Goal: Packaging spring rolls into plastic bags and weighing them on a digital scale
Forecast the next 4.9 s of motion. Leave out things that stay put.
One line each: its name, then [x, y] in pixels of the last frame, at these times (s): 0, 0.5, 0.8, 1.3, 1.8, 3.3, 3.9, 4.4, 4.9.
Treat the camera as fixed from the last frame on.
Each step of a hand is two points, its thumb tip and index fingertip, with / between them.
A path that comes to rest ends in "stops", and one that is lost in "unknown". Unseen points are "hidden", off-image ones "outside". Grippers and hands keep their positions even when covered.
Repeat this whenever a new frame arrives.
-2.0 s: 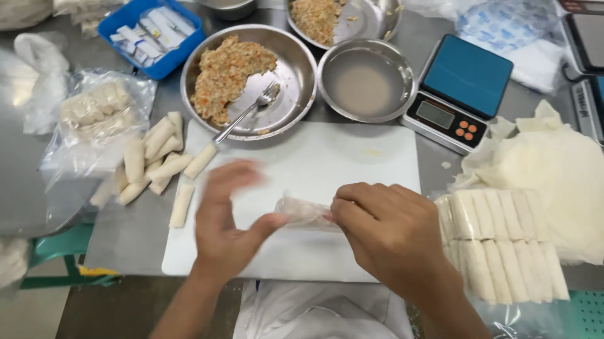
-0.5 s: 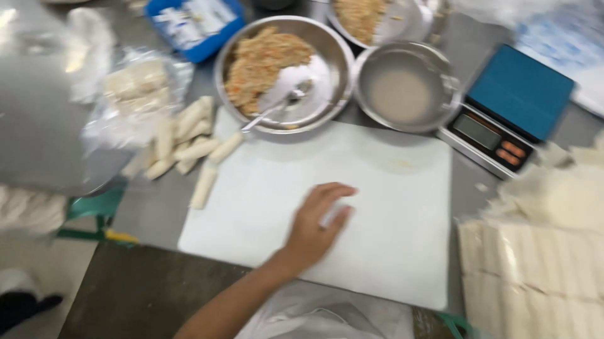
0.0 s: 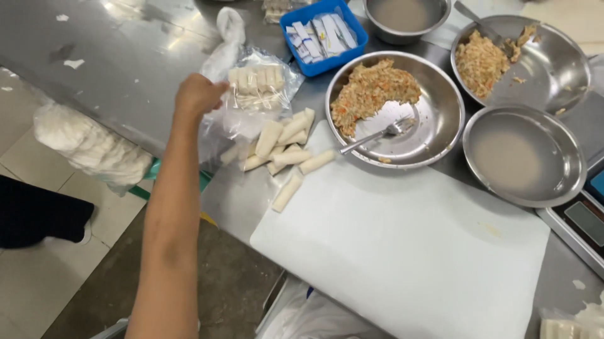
small clear bag of spring rolls: [255, 83] [288, 58] outside outside outside stops
large handful of spring rolls: [283, 137] [283, 137] [283, 137] [283, 137] [283, 137] [289, 129] [297, 169] [310, 183] [275, 169]
small handful of spring rolls: hidden hidden hidden hidden hidden [343, 181] [344, 192] [341, 216] [332, 200]
left hand: [224, 84]/[219, 97] [272, 44]/[252, 53] [539, 117]/[510, 112] outside [584, 213]/[597, 165] [284, 147]/[290, 121] [301, 191]/[311, 163] [329, 205]/[323, 173] [302, 185]/[274, 146]

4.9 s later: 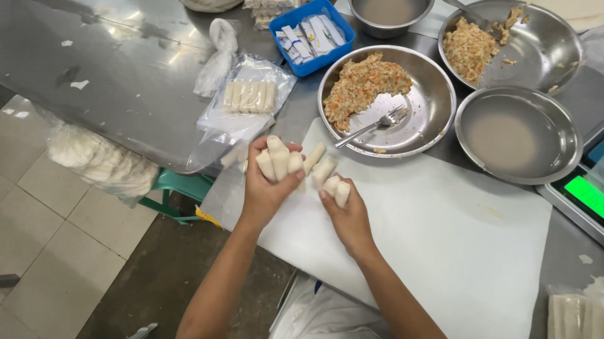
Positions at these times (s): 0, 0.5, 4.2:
large handful of spring rolls: [278, 161] [436, 180] outside
small handful of spring rolls: [336, 189] [492, 290] outside
left hand: [305, 174]/[276, 139] [454, 201]/[436, 162] outside
right hand: [321, 191]/[328, 188] [514, 294]/[491, 259] outside

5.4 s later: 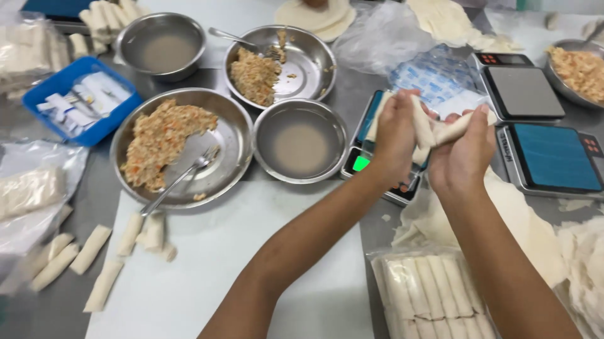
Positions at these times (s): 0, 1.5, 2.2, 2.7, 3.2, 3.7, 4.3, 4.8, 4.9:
spring roll: hidden hidden [107, 279] [104, 302] [85, 286] [59, 303] stops
spring roll: hidden hidden hidden hidden hidden [142, 294] [122, 274] [96, 265] [91, 263]
left hand: [404, 93]/[421, 96] [84, 252]/[78, 228] [118, 248]/[127, 229] [23, 244]/[52, 241] [53, 310]/[51, 298] [49, 296]/[65, 300] [64, 276]/[35, 258] [3, 296]/[24, 280] [43, 289]/[53, 271]
right hand: [484, 108]/[467, 116] [215, 297]/[204, 298] [146, 277]/[158, 241] [150, 254]/[143, 270] [127, 280]/[147, 243] [139, 279]/[133, 284] [117, 293]/[124, 255] [57, 270]/[65, 244] [96, 270]/[97, 257]

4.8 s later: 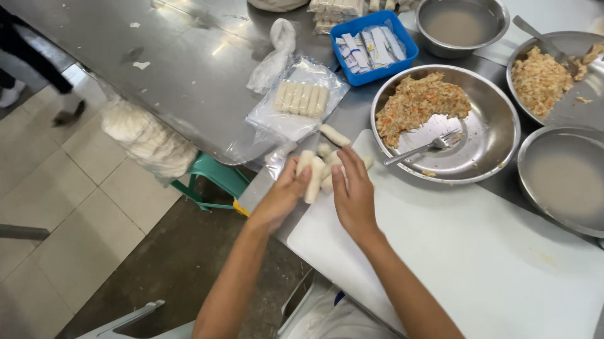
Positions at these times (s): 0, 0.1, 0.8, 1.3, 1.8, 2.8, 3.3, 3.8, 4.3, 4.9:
small clear bag of spring rolls: [301, 100] [301, 100] [301, 100] [300, 98] [298, 87] stops
spring roll: [347, 180] [343, 176] [368, 230] [345, 211] [322, 217] [319, 219] [322, 221] [332, 238] [323, 245] [319, 217]
spring roll: hidden hidden hidden hidden [277, 132] [282, 141] [285, 148] [287, 153] [289, 157] [305, 173]
left hand: [314, 167]/[317, 163] [335, 178]/[336, 168] [307, 183]/[319, 186] [288, 141]/[292, 118] [264, 108]/[265, 87] [306, 157]/[307, 147] [277, 125]/[290, 152] [321, 165]/[327, 160] [278, 138]/[283, 131] [285, 152]/[284, 138]
right hand: [333, 169]/[338, 153] [345, 183]/[342, 174] [381, 211]/[367, 217] [342, 223]/[341, 203] [339, 233]/[320, 213] [339, 233]/[320, 211] [328, 226]/[323, 208] [365, 186]/[361, 185] [326, 249]/[329, 238] [323, 210]/[330, 187]

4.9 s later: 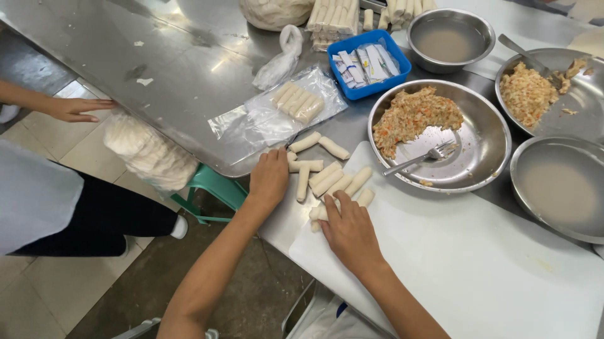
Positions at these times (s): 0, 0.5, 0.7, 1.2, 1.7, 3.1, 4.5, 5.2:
spring roll: [317, 225] [361, 208] [371, 225] [394, 247] [434, 273] [447, 299] outside outside
spring roll: hidden [278, 178] [289, 183] [296, 181] [303, 178] hidden outside outside
left hand: [283, 161]/[282, 148] [271, 152]/[289, 168] [282, 151]/[302, 174] [300, 156]/[301, 157] [296, 151]/[320, 169] [302, 154]/[306, 145] outside outside
right hand: [320, 218]/[327, 195] [362, 202]/[351, 206] [394, 204]/[360, 219] [418, 224]/[388, 232] [472, 250]/[421, 259] [480, 284]/[434, 292] outside outside

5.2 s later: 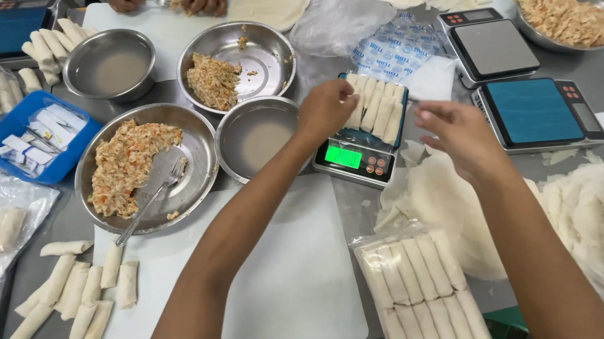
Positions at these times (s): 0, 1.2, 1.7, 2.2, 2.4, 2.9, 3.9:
large clear bag full of spring rolls: [420, 294] [420, 294] [420, 294] [420, 294] [420, 294] [434, 308] [106, 316]
spring roll: [351, 99] [339, 101] [170, 268] hidden hidden hidden hidden
left hand: [356, 96]/[351, 96] [328, 71]/[353, 92] [168, 257]/[178, 243] [138, 261]/[123, 245] [311, 299]/[316, 276] [404, 296]/[386, 280] [98, 337]/[126, 311]

